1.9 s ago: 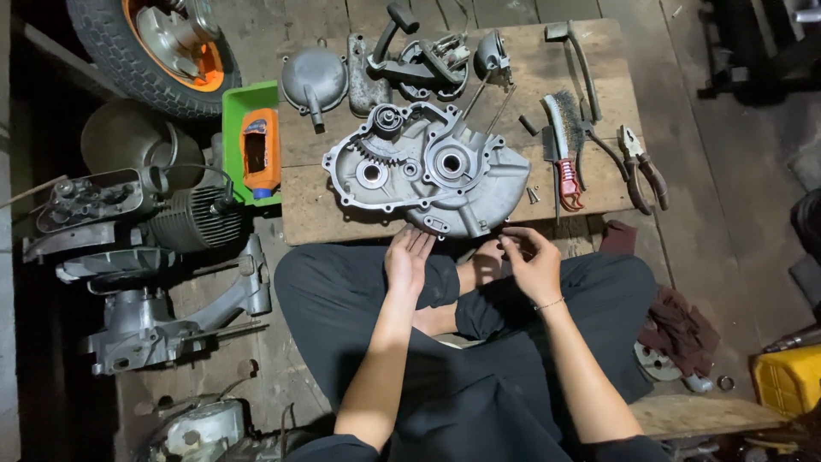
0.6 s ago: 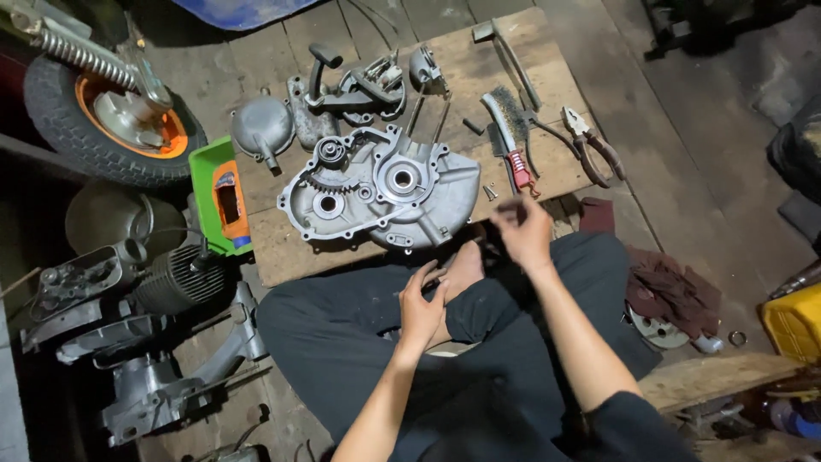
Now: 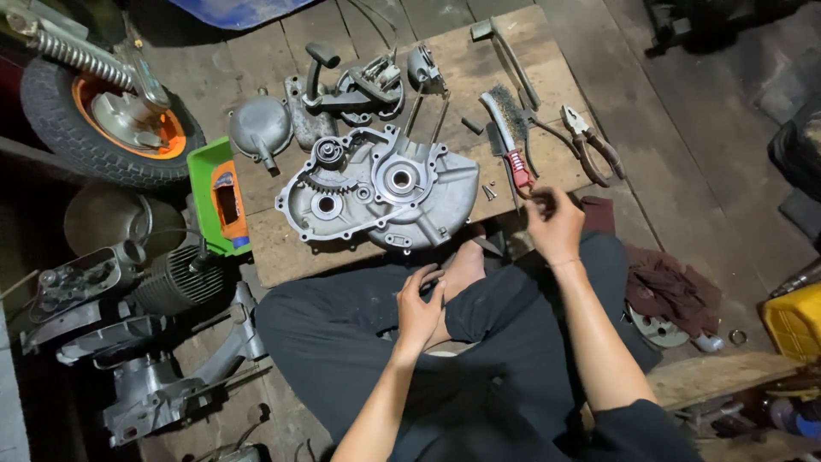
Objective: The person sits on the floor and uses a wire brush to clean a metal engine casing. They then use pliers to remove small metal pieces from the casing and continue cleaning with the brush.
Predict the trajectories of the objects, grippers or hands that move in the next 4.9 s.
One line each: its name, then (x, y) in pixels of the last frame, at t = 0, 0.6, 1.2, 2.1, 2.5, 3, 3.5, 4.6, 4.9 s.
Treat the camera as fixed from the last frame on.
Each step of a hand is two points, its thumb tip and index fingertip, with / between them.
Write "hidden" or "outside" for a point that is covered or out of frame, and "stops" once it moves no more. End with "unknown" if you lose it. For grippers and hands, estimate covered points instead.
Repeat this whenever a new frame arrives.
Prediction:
red-handled wire brush: (508, 139) (514, 145) (519, 131) (551, 170) (501, 175) (491, 158) (471, 94) (456, 78) (472, 106)
silver metal engine casing: (380, 189) (380, 189) (384, 195) (388, 216) (387, 219) (391, 220) (359, 199) (366, 198) (376, 212)
left hand: (442, 283)/(435, 264) (319, 251)/(297, 245) (310, 172)/(294, 187) (308, 217)/(305, 245) (311, 222)/(308, 245) (311, 230)/(312, 250) (285, 233)/(298, 257) (308, 246)/(318, 263) (314, 247)/(311, 261)
right hand: (530, 204)/(533, 195) (527, 189)/(546, 184) (527, 167)/(539, 163) (555, 203)/(543, 219) (473, 213)/(495, 200) (453, 204)/(476, 193) (427, 140)/(447, 133) (414, 134)/(433, 117) (441, 162)/(456, 145)

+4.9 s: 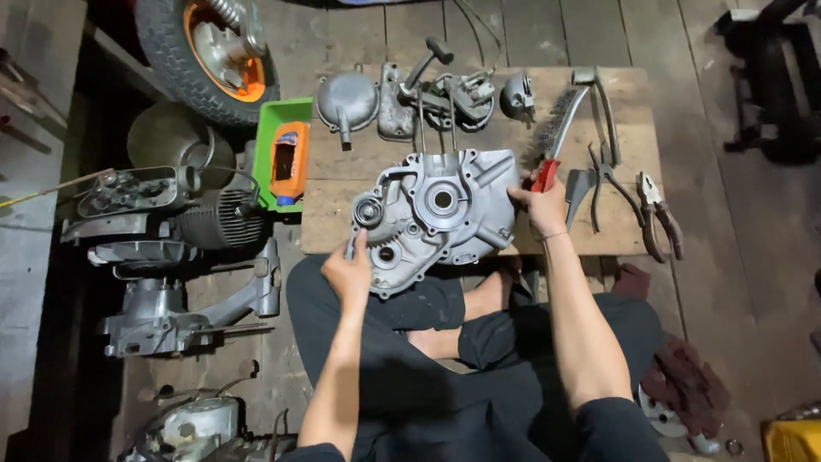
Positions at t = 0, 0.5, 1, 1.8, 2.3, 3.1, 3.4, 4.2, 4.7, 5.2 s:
red-handled wire brush: (557, 145) (564, 173) (505, 226) (492, 224) (502, 245) (495, 179) (502, 246) (526, 215) (552, 179) (541, 166)
right hand: (509, 188)/(529, 177) (541, 202)/(536, 208) (505, 259)/(502, 266) (496, 258)/(490, 261) (511, 280)/(504, 291) (494, 212)/(493, 217) (502, 285)/(502, 283) (544, 248)/(554, 234) (584, 189)/(586, 168) (570, 180)/(571, 161)

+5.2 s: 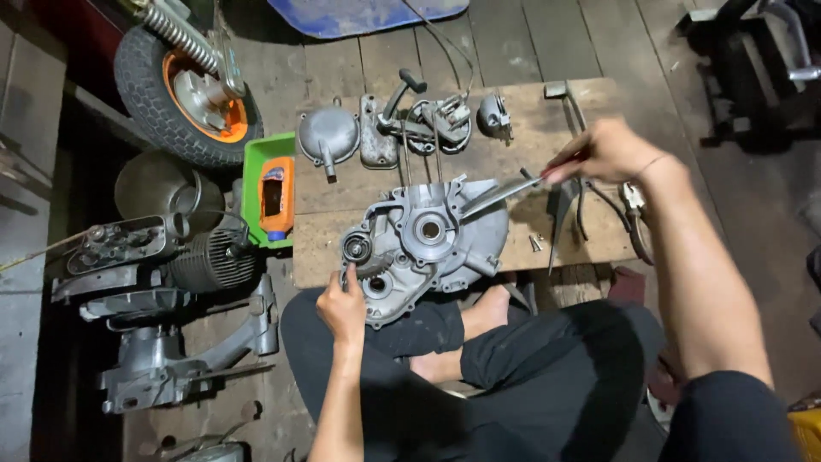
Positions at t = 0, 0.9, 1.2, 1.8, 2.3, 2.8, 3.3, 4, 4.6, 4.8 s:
right hand: (549, 198)/(548, 178) (544, 194)/(543, 175) (552, 191)/(551, 176) (552, 181)/(553, 163) (543, 192)/(541, 177) (541, 197)/(542, 182) (548, 188)/(549, 170) (551, 182)/(559, 164) (544, 190)/(547, 175) (545, 181)/(554, 165)

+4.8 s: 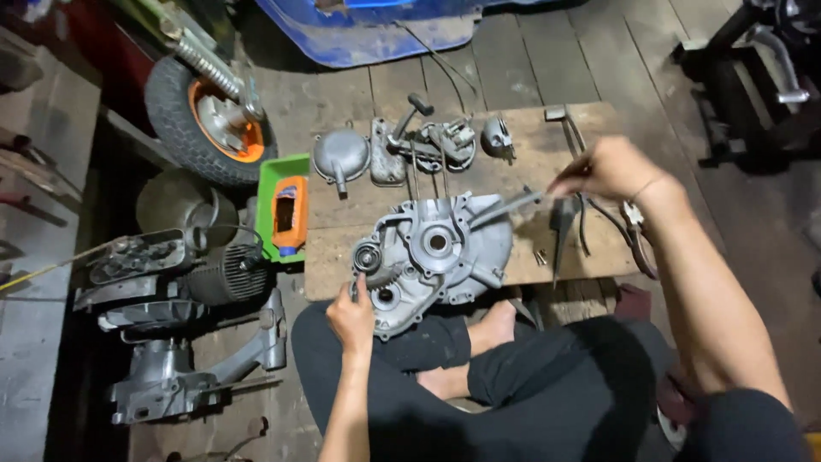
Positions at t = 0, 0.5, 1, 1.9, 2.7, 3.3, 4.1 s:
right hand: (547, 195)/(554, 180) (541, 198)/(545, 185) (550, 202)/(552, 186) (548, 204)/(549, 193) (555, 200)/(561, 184) (550, 197)/(560, 182) (556, 199)/(571, 186)

